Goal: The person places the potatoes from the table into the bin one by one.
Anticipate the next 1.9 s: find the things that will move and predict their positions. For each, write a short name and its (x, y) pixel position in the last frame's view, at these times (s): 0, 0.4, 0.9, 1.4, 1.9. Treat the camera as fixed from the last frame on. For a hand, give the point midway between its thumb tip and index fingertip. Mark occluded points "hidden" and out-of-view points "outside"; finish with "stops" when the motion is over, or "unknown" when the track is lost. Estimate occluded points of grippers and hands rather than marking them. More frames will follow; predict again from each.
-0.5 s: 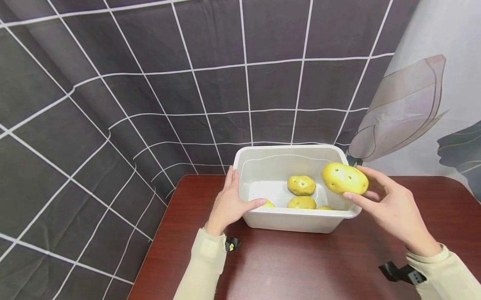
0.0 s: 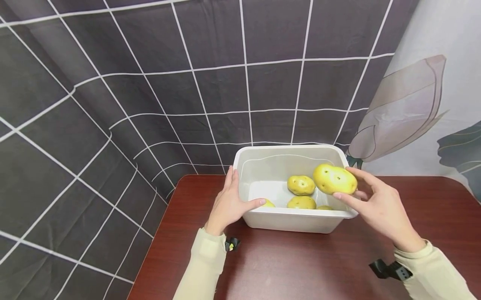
large yellow potato: (335, 180) (328, 181) (322, 183) (316, 186) (312, 190)
right hand: (345, 182) (338, 183) (331, 185) (323, 188) (320, 189)

